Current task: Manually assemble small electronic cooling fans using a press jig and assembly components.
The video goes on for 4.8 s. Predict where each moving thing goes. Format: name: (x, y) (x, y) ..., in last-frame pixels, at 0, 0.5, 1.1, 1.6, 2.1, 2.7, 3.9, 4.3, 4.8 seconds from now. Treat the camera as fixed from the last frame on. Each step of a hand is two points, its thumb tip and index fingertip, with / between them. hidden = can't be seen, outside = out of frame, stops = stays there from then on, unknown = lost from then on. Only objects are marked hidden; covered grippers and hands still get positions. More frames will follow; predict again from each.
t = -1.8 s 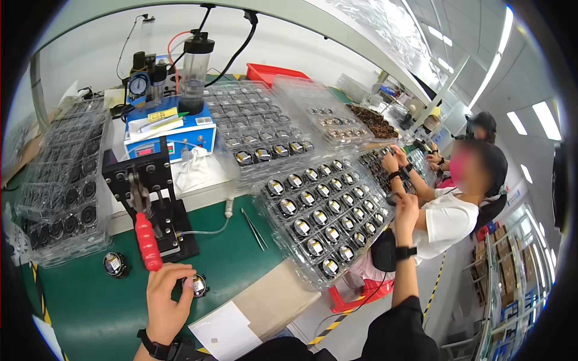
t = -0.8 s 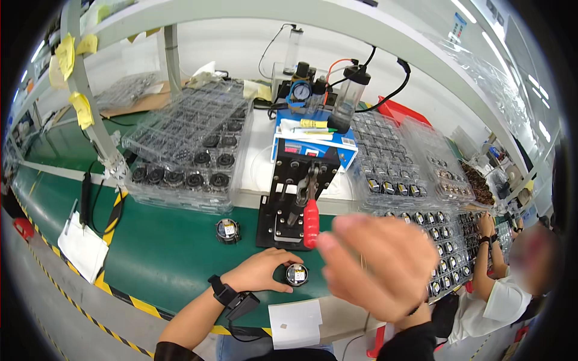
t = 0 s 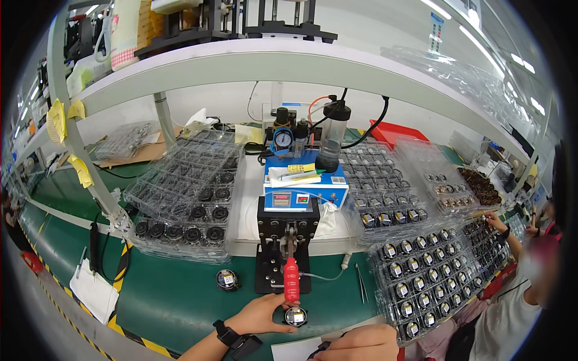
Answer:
left hand: (296, 331)/(297, 303) (295, 330)/(294, 304) (295, 330)/(296, 306) (294, 329)/(296, 305) (294, 329)/(297, 305) (401, 303)/(366, 320) (412, 310)/(378, 323) (385, 329)/(371, 314) (388, 338)/(387, 341)
right hand: outside outside outside outside outside/(305, 360) (390, 338)/(383, 332) outside (399, 359)/(376, 335) outside/(371, 336)

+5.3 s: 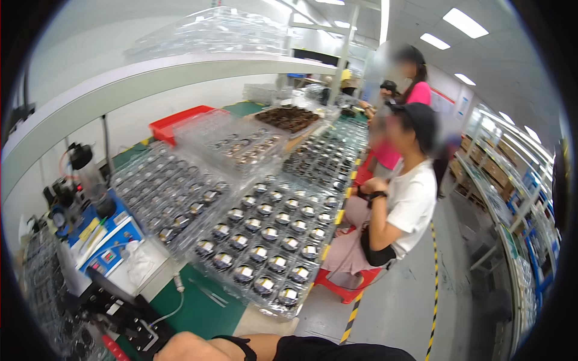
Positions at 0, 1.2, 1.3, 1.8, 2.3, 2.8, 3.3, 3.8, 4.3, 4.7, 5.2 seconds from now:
red press lever handle: (114, 347) (72, 267) (71, 266) (60, 268) (63, 271) (72, 271) (71, 259) (79, 276) (129, 351) stops
round black fan with label: hidden (155, 344) (155, 340) (154, 343) (155, 340) (156, 337) (162, 338) (170, 340) (178, 341) (189, 353) (217, 359)
left hand: (262, 327)/(265, 311) (172, 349)/(151, 337) (169, 341)/(147, 331) (166, 346)/(152, 339) (170, 346)/(154, 333) (171, 334)/(146, 324) (170, 320)/(148, 320) (173, 334)/(157, 329) (182, 338)/(184, 324) (186, 350)/(182, 343) outside/(210, 354)
right hand: outside (29, 234)/(41, 272) (31, 232)/(40, 268) (33, 226)/(43, 272) (33, 226)/(44, 273) (35, 223)/(44, 265) (40, 214)/(50, 253) (54, 233)/(71, 269) (180, 336)/(176, 323) (191, 345)/(185, 334) (230, 354)/(215, 349)

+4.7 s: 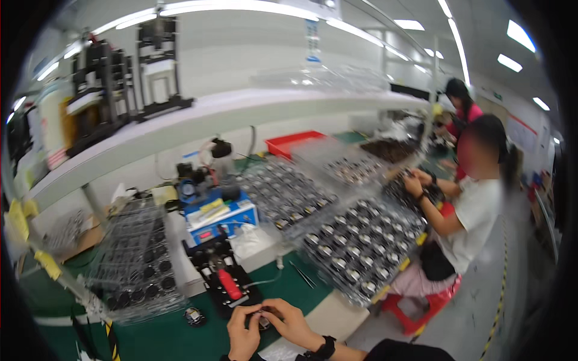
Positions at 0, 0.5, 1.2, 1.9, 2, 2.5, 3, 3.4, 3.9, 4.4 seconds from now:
metal tweezers: hidden (302, 273) (302, 273) (302, 273) (302, 273) (303, 269) (269, 288) (268, 297) stops
round black fan with label: (262, 319) (286, 327) (416, 212) hidden hidden hidden hidden hidden hidden hidden
round black fan with label: (194, 316) (194, 316) (194, 316) (194, 316) (194, 316) (196, 314) (229, 305) (240, 303) (244, 305) (246, 306)
left hand: (261, 316)/(262, 309) (280, 332)/(282, 321) (255, 319)/(257, 312) (225, 321)/(217, 306) (209, 317)/(193, 302) (203, 324)/(187, 307) (240, 319)/(227, 293) (246, 318)/(232, 291) (247, 319)/(238, 294) (248, 320)/(241, 295)
right hand: (267, 313)/(267, 303) (299, 326)/(291, 317) (418, 214)/(415, 207) (319, 291)/(306, 283) (305, 290)/(293, 277) (314, 281)/(308, 268) (261, 299)/(260, 292) (262, 302)/(263, 297) (262, 296)/(263, 294) (263, 295)/(266, 294)

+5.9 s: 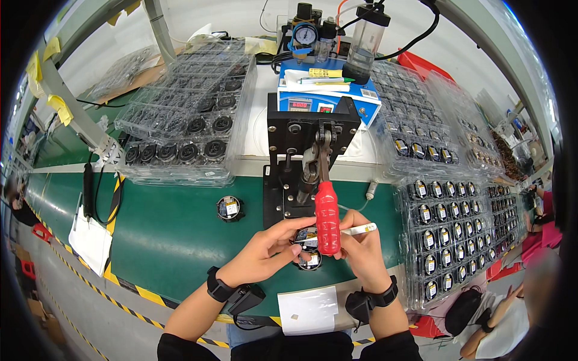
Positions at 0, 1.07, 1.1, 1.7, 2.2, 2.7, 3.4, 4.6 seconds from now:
metal tweezers: (343, 232) (330, 236) (330, 236) (331, 234) (336, 234) (333, 234) (365, 212) (349, 222)
round black fan with label: (307, 239) (297, 247) (296, 246) (296, 249) (298, 251) (300, 253) (307, 242) (312, 257)
round black fan with label: (229, 208) (229, 208) (229, 208) (229, 208) (229, 208) (229, 208) (229, 208) (234, 194)
left hand: (300, 254)/(313, 219) (297, 246)/(309, 224) (298, 247)/(309, 225) (304, 257)/(307, 233) (304, 260)/(308, 235) (305, 261)/(309, 236) (309, 261)/(307, 233) (244, 205)/(231, 183)
right hand: (333, 230)/(339, 232) (329, 240)/(330, 229) (328, 241)/(329, 230) (327, 241)/(323, 232) (327, 241)/(323, 234) (326, 242)/(323, 233) (359, 214)/(362, 207) (338, 222)/(343, 215)

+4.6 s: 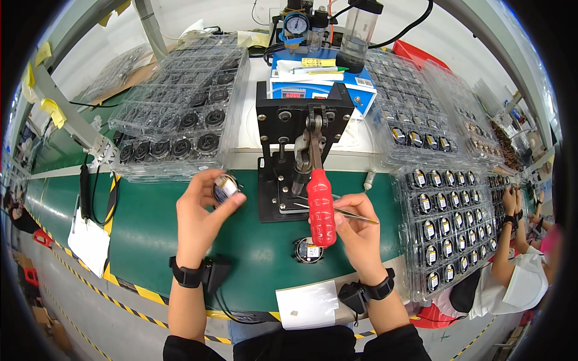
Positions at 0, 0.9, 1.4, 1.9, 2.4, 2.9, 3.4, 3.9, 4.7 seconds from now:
metal tweezers: (341, 212) (330, 232) (334, 232) (337, 232) (340, 233) (342, 235) (334, 242) (336, 245) (357, 215)
round black fan with label: (226, 189) (296, 226) (299, 226) (301, 232) (302, 230) (299, 236) (287, 252) (287, 253) (306, 245)
left hand: (236, 200)/(222, 177) (292, 244)/(291, 205) (294, 243)/(297, 205) (295, 246)/(302, 209) (298, 244)/(304, 207) (291, 242)/(303, 215) (295, 256)/(309, 226) (296, 260)/(309, 231) (311, 265)/(310, 232)
right hand: (333, 214)/(337, 205) (327, 233)/(335, 232) (330, 231)/(340, 231) (331, 226)/(343, 230) (332, 225)/(344, 229) (335, 228)/(347, 230) (323, 249)/(324, 239) (321, 250)/(322, 242) (351, 216)/(353, 209)

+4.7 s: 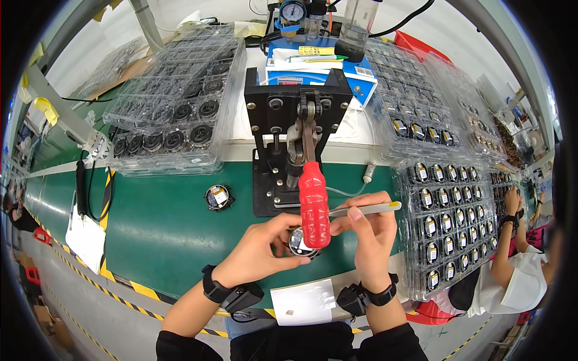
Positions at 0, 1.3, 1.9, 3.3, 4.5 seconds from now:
metal tweezers: (358, 210) (342, 227) (336, 231) (337, 237) (335, 238)
round black fan with label: (218, 197) (267, 208) (292, 219) (297, 223) (284, 246)
left hand: (309, 261)/(309, 226) (274, 231)/(269, 184) (289, 241)/(294, 194) (292, 246)/(300, 205) (288, 253)/(304, 216)
right hand: (352, 212)/(354, 203) (340, 227)/(346, 223) (327, 227)/(341, 229) (326, 232)/(342, 233) (320, 245)/(321, 233)

